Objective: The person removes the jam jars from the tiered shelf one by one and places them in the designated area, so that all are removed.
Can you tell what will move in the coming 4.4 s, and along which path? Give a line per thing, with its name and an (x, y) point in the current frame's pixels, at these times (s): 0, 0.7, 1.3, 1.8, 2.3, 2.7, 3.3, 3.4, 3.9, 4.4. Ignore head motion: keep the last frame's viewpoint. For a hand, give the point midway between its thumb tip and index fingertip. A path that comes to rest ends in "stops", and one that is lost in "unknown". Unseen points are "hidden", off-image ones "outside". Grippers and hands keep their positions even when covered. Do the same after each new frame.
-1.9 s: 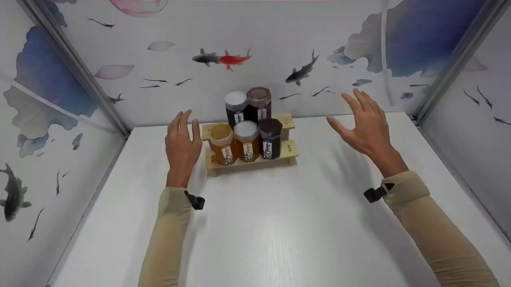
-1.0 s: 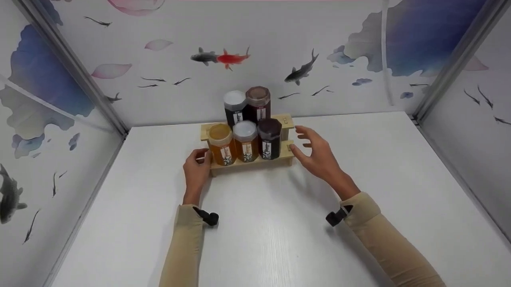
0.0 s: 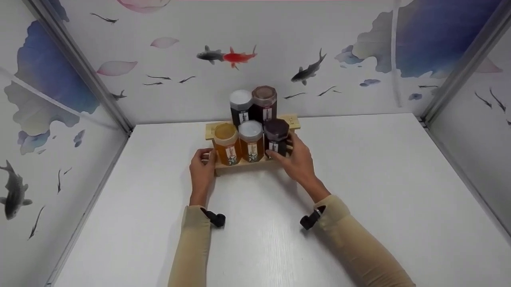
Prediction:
dark purple jam jar: (276, 139) (310, 135) (317, 137) (311, 129) stops
right hand: (278, 142) (311, 141) (319, 142) (315, 135) (316, 135) (322, 125) (277, 137) (270, 139) (257, 142) (257, 145)

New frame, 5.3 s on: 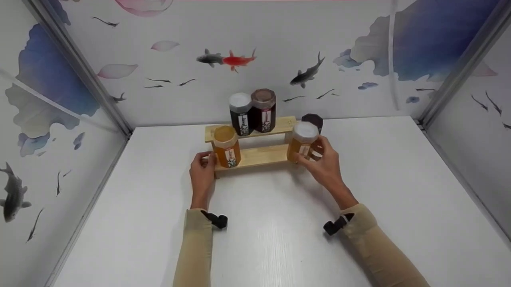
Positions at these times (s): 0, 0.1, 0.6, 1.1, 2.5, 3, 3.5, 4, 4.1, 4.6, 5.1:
amber jam jar with white lid: (303, 143) (310, 143) (331, 146) (335, 137) (329, 132) stops
orange jam jar with yellow lid: (227, 147) (227, 147) (227, 147) (227, 147) (227, 147) (227, 147) (227, 147) (227, 146) (228, 146) (236, 149) (264, 151)
right hand: (306, 146) (313, 145) (335, 147) (339, 141) (327, 130) (271, 145) (240, 152) (232, 152) (232, 151) (240, 156) (267, 158)

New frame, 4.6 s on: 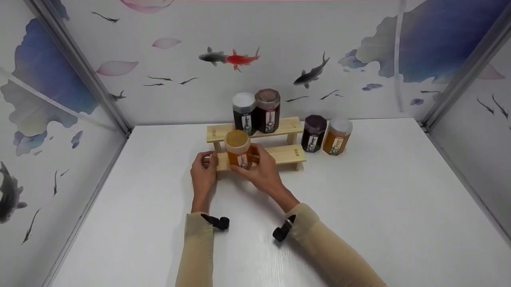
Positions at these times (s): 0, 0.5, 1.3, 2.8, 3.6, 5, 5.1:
orange jam jar with yellow lid: (239, 150) (267, 152) (330, 136) (364, 138) stops
right hand: (243, 157) (270, 160) (332, 140) (363, 144) (373, 136) (276, 115) (274, 115)

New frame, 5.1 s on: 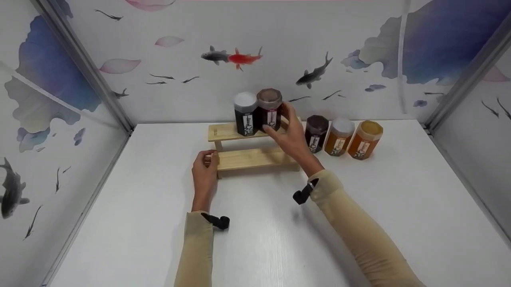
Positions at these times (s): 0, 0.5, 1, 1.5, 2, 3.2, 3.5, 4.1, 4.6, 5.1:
dark red jam jar with brown lid: (269, 110) (269, 110) (271, 112) (276, 116) (289, 123) (325, 155) stops
right hand: (276, 115) (275, 115) (276, 116) (279, 122) (291, 129) (328, 157) (327, 158) (328, 157) (330, 146) (290, 133)

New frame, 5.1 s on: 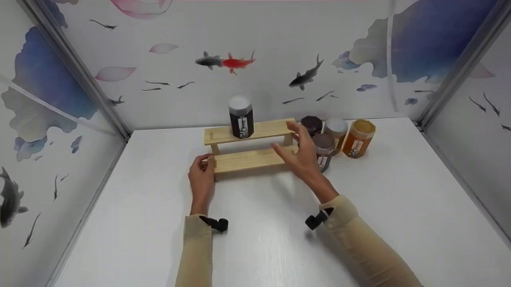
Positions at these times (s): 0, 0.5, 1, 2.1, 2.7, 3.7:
black jam jar with white lid: (241, 116) (241, 116) (242, 117) (275, 129) (336, 130) (349, 156)
right hand: (284, 134) (257, 128) (247, 123) (278, 136) (338, 137) (353, 158)

